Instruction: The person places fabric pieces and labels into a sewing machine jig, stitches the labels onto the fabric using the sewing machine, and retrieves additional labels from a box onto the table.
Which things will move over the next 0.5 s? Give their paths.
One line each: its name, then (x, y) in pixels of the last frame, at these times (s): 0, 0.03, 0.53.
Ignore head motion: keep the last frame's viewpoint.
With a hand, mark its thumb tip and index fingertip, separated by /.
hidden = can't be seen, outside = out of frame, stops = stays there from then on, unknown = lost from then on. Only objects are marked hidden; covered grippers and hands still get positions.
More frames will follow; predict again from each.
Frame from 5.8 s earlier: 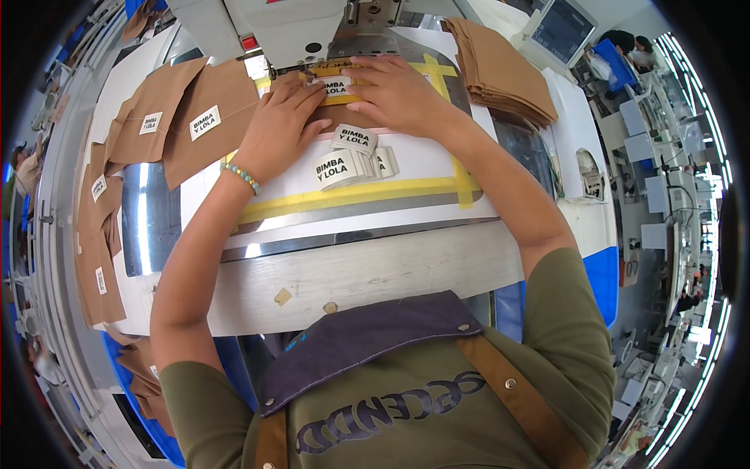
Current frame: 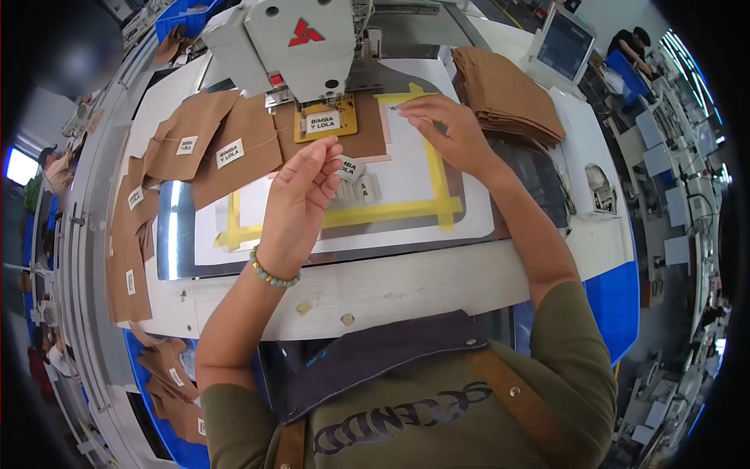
left hand: (306, 155)/(322, 143) (315, 152)/(331, 142) (355, 152)/(372, 148)
right hand: (412, 134)/(404, 124) (412, 130)/(402, 120) (386, 150)/(374, 146)

